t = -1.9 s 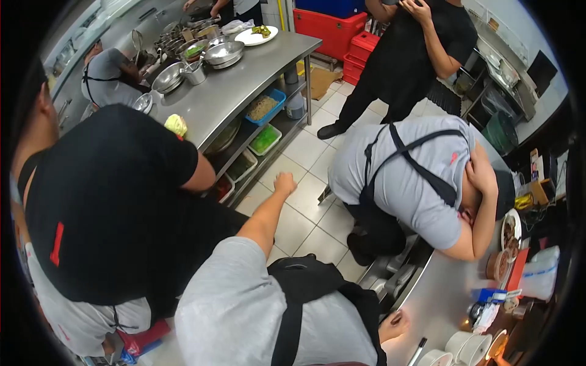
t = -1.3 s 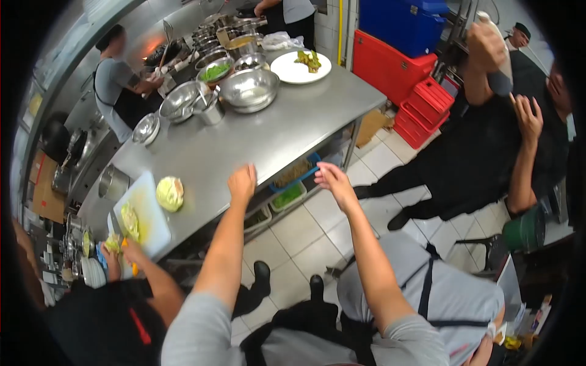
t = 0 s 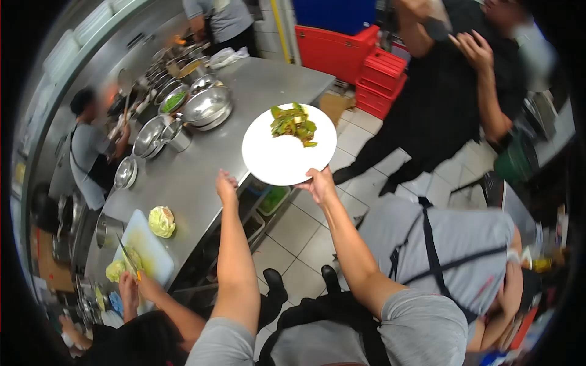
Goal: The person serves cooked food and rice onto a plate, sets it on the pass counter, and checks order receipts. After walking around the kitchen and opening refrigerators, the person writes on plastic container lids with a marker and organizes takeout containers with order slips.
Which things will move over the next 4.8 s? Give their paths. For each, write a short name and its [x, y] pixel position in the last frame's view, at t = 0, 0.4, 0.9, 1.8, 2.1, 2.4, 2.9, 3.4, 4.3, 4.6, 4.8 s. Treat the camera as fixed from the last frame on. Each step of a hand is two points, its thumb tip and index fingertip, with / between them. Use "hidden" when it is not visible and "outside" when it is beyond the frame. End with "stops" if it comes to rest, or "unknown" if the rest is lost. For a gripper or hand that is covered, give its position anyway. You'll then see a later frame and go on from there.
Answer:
white plate with rice and stir-fried vegetables: [289, 145] outside outside outside outside outside outside outside outside stops
left hand: [220, 171]/[227, 173] [242, 314]/[248, 282] outside outside outside outside outside outside outside stops
right hand: [307, 172]/[309, 158] outside/[370, 335] outside unknown

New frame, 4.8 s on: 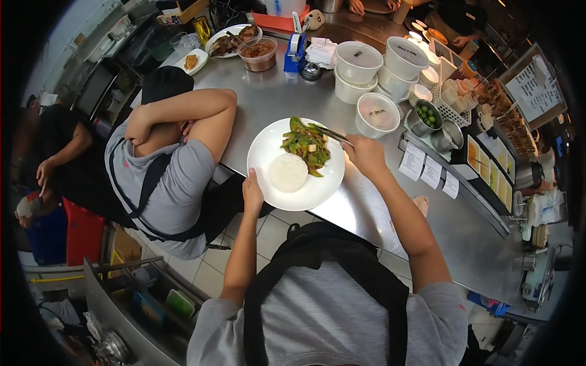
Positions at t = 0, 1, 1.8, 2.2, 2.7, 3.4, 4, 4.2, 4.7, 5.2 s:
white plate with rice and stir-fried vegetables: [296, 164] [293, 164] [307, 164] [319, 180] [362, 206] [366, 208] [365, 211] [368, 209] [369, 208] [375, 210]
metal tongs: [331, 135] [318, 124] [452, 136] [454, 143] stops
peach wiping cloth: [420, 205] [420, 205] [420, 205] [409, 213] [418, 216] [411, 208] [411, 227] [413, 226] [412, 231] [414, 232]
left hand: [251, 169]/[262, 175] [251, 168]/[263, 173] [271, 187]/[266, 181] [276, 199]/[272, 186] [332, 183]/[333, 175] [343, 177]/[344, 174] [335, 184]/[338, 182] [332, 189]/[334, 185] [333, 189]/[335, 186] [342, 220]/[344, 212]
right hand: [345, 144]/[350, 141] [332, 124]/[341, 124] [456, 142]/[465, 149] [420, 204]/[421, 210] [419, 203]/[417, 202] [405, 207]/[412, 202] [407, 221]/[408, 225] [417, 220]/[414, 221] [411, 211]/[414, 217] [419, 227]/[418, 229]

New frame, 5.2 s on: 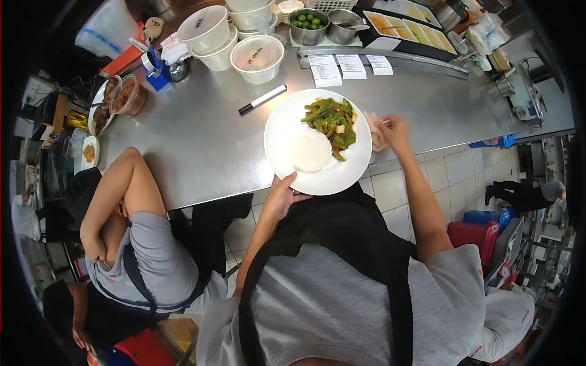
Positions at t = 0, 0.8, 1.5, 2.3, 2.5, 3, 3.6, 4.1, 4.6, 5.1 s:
white plate with rice and stir-fried vegetables: [318, 142] outside outside [196, 0] outside outside stops
peach wiping cloth: [375, 131] [360, 128] [360, 125] [403, 117] stops
short white order receipt: [380, 65] [380, 65] [380, 65] [380, 65] [380, 65] [360, 109] [357, 116] [319, 123] [162, 44] [175, 41]
left hand: [295, 174]/[293, 165] [187, 36]/[188, 25] [179, 7]/[180, 2] [191, 20]/[200, 23] [169, 18]/[176, 20] [281, 102]/[275, 83] [350, 132]/[338, 92] [320, 132]/[321, 124] [164, 44]/[156, 39] [179, 47]/[176, 44]
right hand: [375, 123]/[377, 126] [369, 131]/[371, 129] [366, 127]/[367, 123] [404, 113]/[409, 116] [400, 82]/[410, 76] [378, 118]/[373, 113] [385, 106]/[389, 104] [326, 119]/[337, 120] [308, 122]/[310, 125] [310, 119]/[315, 126]

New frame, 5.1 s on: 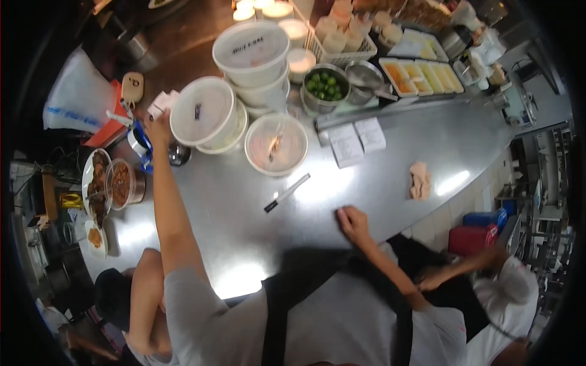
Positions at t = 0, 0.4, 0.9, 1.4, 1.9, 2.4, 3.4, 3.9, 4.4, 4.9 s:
left hand: [169, 115]/[164, 110] [171, 116]/[168, 112] [170, 117]/[166, 112] [148, 155]/[140, 150] [214, 210]/[211, 206] [214, 209]/[214, 206] [212, 208]/[212, 204] [214, 210]/[212, 209] [212, 208]/[207, 204] [56, 221]/[55, 222]
right hand: [339, 211]/[344, 217] [340, 211]/[343, 217] [340, 211]/[342, 217] [438, 116]/[437, 112] [430, 81]/[427, 79] [444, 66]/[443, 62] outside outside [511, 138]/[514, 132] [286, 258]/[278, 253]

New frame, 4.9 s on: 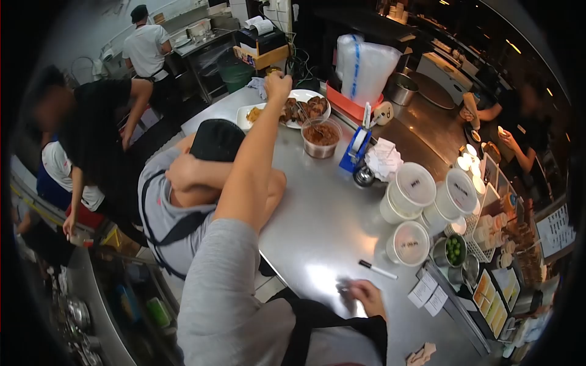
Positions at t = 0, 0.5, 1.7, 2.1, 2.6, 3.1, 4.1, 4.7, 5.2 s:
long white order receipt: hidden hidden [282, 8] [417, 122] [405, 296] [443, 315] stops
white order slip: hidden hidden hidden hidden hidden [392, 313] [399, 337] [377, 362] outside
curled white order slip: hidden hidden hidden [394, 96] [413, 268] [390, 312] [398, 339] [378, 363] outside
left hand: [287, 76]/[281, 73] [254, 28]/[250, 24] [280, 16]/[282, 11] [386, 130]/[400, 130] [398, 284]/[391, 287] [389, 309]/[388, 303] [394, 338]/[404, 335] [380, 360]/outside outside
right hand: [353, 290]/[352, 283] [316, 219]/[316, 217] [313, 215]/[315, 212] [415, 193]/[428, 183] [407, 307]/[414, 297] [444, 320]/[450, 313] [422, 330]/[402, 332] [385, 342]/[380, 341] outside

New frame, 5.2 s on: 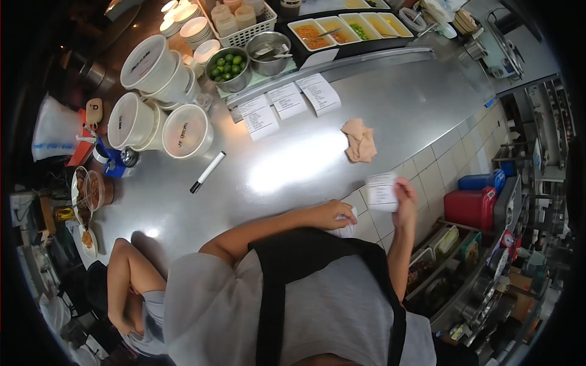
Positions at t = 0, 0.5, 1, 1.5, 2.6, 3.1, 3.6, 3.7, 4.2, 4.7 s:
white order slip: [382, 192] [439, 218] [476, 205] [505, 227] hidden hidden hidden hidden hidden hidden
curled white order slip: [345, 224] [433, 225] [455, 206] [482, 191] hidden [489, 137] hidden hidden hidden [510, 116]
left hand: [347, 223]/[355, 223] [443, 217]/[439, 212] [463, 202]/[457, 206] [485, 193]/[482, 191] [481, 164]/[480, 163] [492, 138]/[492, 139] [482, 122]/[480, 121] [482, 118]/[480, 118] [484, 109]/[483, 109] [510, 115]/[510, 115]
right hand: [394, 186]/[394, 181] [455, 212]/[445, 206] [485, 203]/[484, 199] [504, 231]/[512, 241] [517, 328]/[517, 333] unknown

